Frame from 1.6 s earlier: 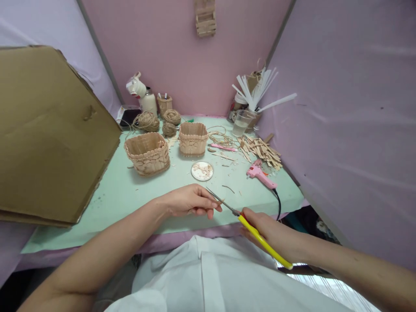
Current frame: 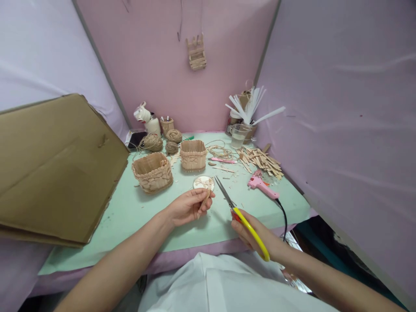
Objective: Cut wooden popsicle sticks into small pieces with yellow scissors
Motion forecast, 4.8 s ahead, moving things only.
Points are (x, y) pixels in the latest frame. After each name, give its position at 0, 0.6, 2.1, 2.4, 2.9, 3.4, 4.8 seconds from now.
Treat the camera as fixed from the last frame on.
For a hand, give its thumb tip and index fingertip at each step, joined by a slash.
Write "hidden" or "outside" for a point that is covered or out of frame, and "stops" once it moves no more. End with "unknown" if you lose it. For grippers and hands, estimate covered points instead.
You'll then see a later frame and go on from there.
yellow and red scissors: (236, 210) (228, 207) (224, 203) (225, 204) (226, 204) (230, 198) (229, 201)
wooden popsicle stick: (203, 203) (200, 199) (205, 201) (205, 201) (206, 202) (200, 197) (205, 190)
left hand: (208, 192)/(214, 197) (203, 185)/(205, 186) (204, 189)/(208, 188) stops
right hand: (231, 220)/(238, 227) (224, 216)/(233, 220) (220, 213)/(228, 206) (221, 213)/(229, 206) (221, 214)/(229, 206) (226, 205)/(233, 211) (225, 214)/(234, 208)

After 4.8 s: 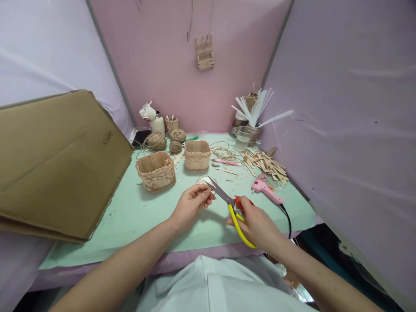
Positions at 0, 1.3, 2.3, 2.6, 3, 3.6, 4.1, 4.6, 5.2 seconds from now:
yellow and red scissors: (233, 205) (236, 212) (245, 209) (247, 206) (242, 197) (234, 181) (235, 189) (223, 200) (224, 200)
wooden popsicle stick: (209, 192) (214, 199) (217, 201) (213, 198) (209, 193) (217, 208) (204, 200) (206, 202) (209, 202)
left hand: (210, 191)/(211, 191) (216, 199)/(217, 201) (220, 200)/(221, 201) (217, 197)/(216, 193) (216, 196)/(212, 187) (222, 209)/(218, 196) (210, 191)/(208, 188) (207, 190)/(206, 186) (209, 192)/(210, 187)
right hand: (229, 217)/(238, 212) (234, 224)/(240, 216) (243, 219)/(249, 224) (245, 212)/(251, 222) (235, 207)/(243, 211) (220, 204)/(226, 198) (224, 198)/(233, 200) (221, 207)/(226, 202) (221, 208)/(228, 203)

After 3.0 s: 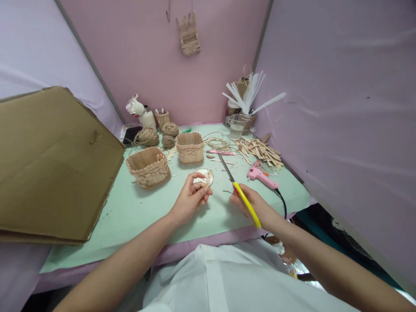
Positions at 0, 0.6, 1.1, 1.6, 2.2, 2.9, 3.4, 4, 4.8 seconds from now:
yellow and red scissors: (236, 185) (226, 171) (228, 178) (218, 190) (219, 190) (220, 190) (223, 187) (229, 173) (227, 174)
wooden popsicle stick: (202, 185) (211, 199) (198, 192) (200, 194) (203, 193) (205, 196) (201, 199) (207, 208) (209, 214)
left hand: (210, 188)/(205, 179) (215, 199)/(212, 187) (203, 183)/(202, 180) (200, 182)/(199, 179) (202, 183)/(202, 179) (203, 184)/(203, 181) (204, 185)/(201, 177) (213, 196)/(210, 190) (215, 205)/(217, 205)
right hand: (229, 196)/(238, 199) (214, 194)/(220, 188) (218, 188)/(227, 190) (216, 198)/(221, 192) (216, 198)/(223, 193) (216, 197)/(226, 200) (217, 194)/(226, 197) (213, 189)/(220, 184) (214, 193)/(220, 191)

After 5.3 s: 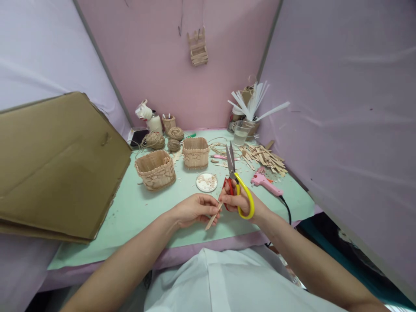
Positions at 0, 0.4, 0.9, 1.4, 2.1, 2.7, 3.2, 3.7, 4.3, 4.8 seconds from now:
yellow and red scissors: (234, 178) (227, 189) (233, 181) (229, 198) (224, 198) stops
wooden popsicle stick: (214, 217) (213, 228) (215, 216) (208, 197) stops
left hand: (219, 210)/(221, 210) (220, 226)/(220, 227) (220, 213)/(220, 213) (211, 188)/(209, 188) (212, 188)/(209, 189) (211, 187)/(208, 188) (211, 187)/(208, 190) (212, 188)/(210, 190) stops
right hand: (221, 198)/(227, 195) (225, 215)/(225, 210) (221, 200)/(228, 199) (223, 208)/(234, 213) (218, 209)/(229, 214) (216, 204)/(229, 215) (215, 205)/(229, 215) (216, 198)/(231, 215) (216, 197)/(230, 213) (214, 209)/(231, 215)

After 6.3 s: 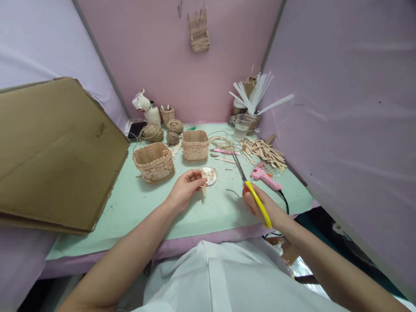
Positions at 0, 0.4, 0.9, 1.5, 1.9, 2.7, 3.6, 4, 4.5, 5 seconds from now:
yellow and red scissors: (248, 185) (230, 192) (230, 195) (229, 195) (229, 196) (228, 197) (231, 200) (245, 219) (245, 220) (249, 229)
wooden popsicle stick: (203, 185) (206, 187) (209, 193) (210, 194) (210, 195) (212, 196) (210, 199) (214, 213) (224, 206) (226, 212)
left hand: (207, 179)/(206, 175) (211, 182)/(210, 179) (214, 188)/(213, 183) (216, 189)/(214, 185) (215, 190)/(214, 186) (217, 191)/(214, 187) (217, 193)/(217, 191) (224, 209)/(226, 208) (227, 209)/(231, 210) (228, 215)/(233, 216)
right hand: (240, 194)/(248, 199) (228, 203)/(235, 205) (227, 204)/(234, 211) (227, 204)/(231, 212) (225, 203)/(232, 213) (222, 206)/(230, 214) (227, 208)/(234, 216) (239, 228)/(254, 233) (241, 239)/(252, 235) (244, 243)/(255, 241)

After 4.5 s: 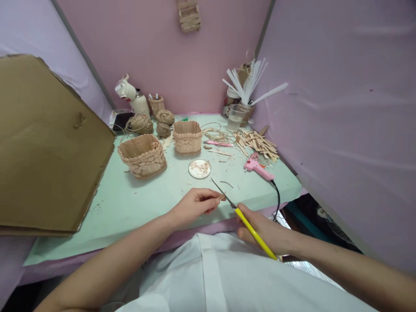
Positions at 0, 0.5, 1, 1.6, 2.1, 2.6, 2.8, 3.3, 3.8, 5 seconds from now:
yellow and red scissors: (239, 211) (242, 220) (244, 209) (229, 196) (228, 195) (229, 197) (231, 199) (238, 197) (230, 198) (236, 200)
wooden popsicle stick: (218, 199) (220, 205) (216, 194) (203, 182) (204, 184) (205, 185) (205, 186) (211, 187) (207, 186) (210, 190)
left hand: (221, 202)/(225, 203) (222, 207)/(227, 208) (217, 195)/(219, 196) (206, 181)/(209, 182) (206, 183)/(210, 184) (209, 184)/(212, 186) (211, 187)/(213, 189) (213, 187)/(215, 189) (210, 185)/(211, 188) (213, 190)/(216, 189)
right hand: (235, 230)/(246, 225) (238, 234)/(249, 231) (243, 220)/(251, 221) (226, 206)/(231, 198) (223, 204)/(230, 195) (224, 207)/(229, 198) (230, 209)/(233, 202) (237, 207)/(245, 205) (225, 210)/(230, 201) (233, 212)/(239, 202)

